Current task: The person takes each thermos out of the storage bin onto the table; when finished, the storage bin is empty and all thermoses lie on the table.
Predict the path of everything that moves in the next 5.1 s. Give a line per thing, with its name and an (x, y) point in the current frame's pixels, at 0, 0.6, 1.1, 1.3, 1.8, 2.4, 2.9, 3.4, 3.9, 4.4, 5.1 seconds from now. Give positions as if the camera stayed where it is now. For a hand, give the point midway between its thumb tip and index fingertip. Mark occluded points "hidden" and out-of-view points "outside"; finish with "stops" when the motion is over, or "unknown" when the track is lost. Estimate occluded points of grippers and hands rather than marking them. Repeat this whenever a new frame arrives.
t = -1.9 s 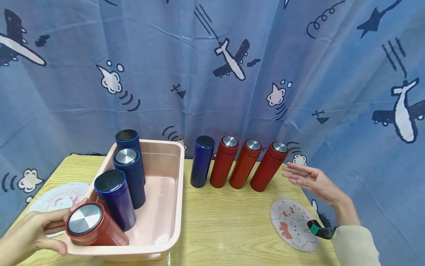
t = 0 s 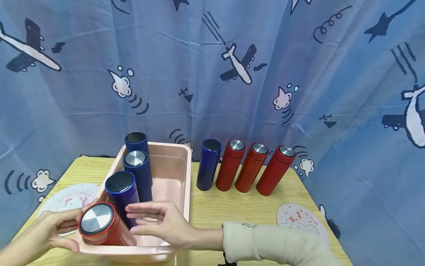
red thermos with silver lid: (108, 228) (108, 228) (108, 227) (112, 225) (133, 219) (151, 209) (162, 183) (171, 163) (191, 158) (214, 158) (225, 173)
right hand: (139, 218) (119, 216) (113, 215) (118, 213) (139, 203) (160, 185) (172, 158) (184, 134) (204, 128) (230, 129) (242, 149)

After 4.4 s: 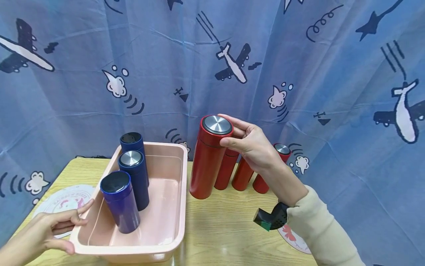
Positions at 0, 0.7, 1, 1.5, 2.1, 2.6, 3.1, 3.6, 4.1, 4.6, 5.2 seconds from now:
red thermos with silver lid: (209, 157) (221, 171) (221, 178) (220, 186) (215, 185) (209, 183) (206, 184) stops
right hand: (225, 128) (237, 148) (236, 156) (234, 166) (229, 167) (223, 166) (220, 165) (220, 165) (226, 165) (241, 171) (217, 173)

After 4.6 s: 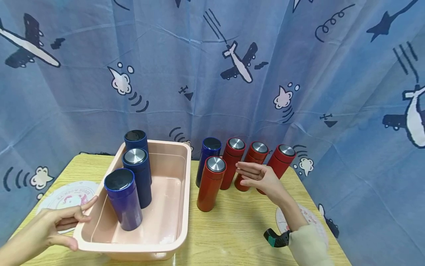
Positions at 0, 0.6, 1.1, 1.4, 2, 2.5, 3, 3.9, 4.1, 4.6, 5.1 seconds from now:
glossy blue thermos with black lid: (124, 199) (124, 199) (124, 199) (124, 199) (124, 199) (124, 199) (123, 201) (133, 196) (136, 195) (148, 198) (159, 197)
right hand: (246, 172) (222, 173) (163, 153) (137, 152) (124, 167) (122, 176) (126, 184) (139, 173) (144, 171) (158, 173) (169, 172)

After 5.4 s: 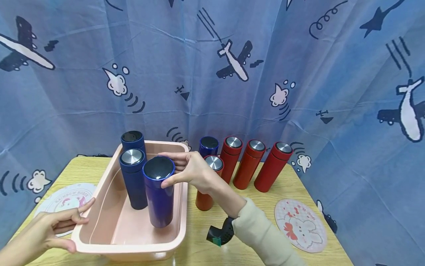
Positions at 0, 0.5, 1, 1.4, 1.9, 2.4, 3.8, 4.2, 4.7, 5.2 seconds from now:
glossy blue thermos with black lid: (159, 192) (163, 187) (170, 177) (181, 172) (205, 175) (230, 175) (246, 189) (242, 187) (236, 183) (233, 183)
right hand: (168, 169) (172, 162) (181, 147) (189, 139) (216, 140) (245, 145) (263, 168) (257, 167) (249, 164) (245, 164)

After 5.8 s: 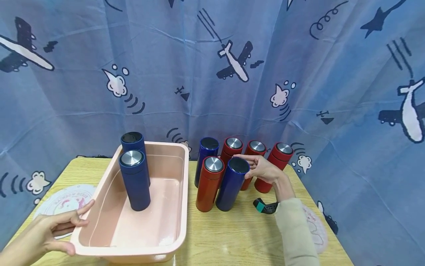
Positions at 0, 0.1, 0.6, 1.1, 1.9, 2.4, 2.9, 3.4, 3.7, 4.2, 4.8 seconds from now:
right hand: (244, 165) (244, 165) (246, 165) (254, 165) (268, 171) (265, 173) (243, 171) (191, 155) (167, 148) (148, 141) (143, 146)

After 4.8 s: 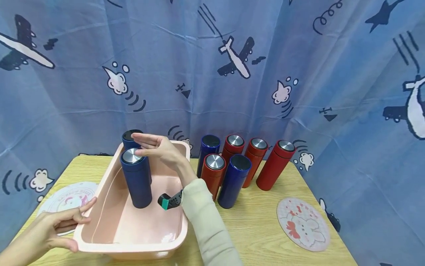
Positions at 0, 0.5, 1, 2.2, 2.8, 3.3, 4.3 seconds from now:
matte navy thermos with silver lid: (137, 178) (137, 178) (137, 179) (138, 180) (147, 177) (154, 177) (169, 167)
right hand: (143, 144) (142, 153) (142, 157) (142, 157) (153, 153) (162, 155) (177, 138)

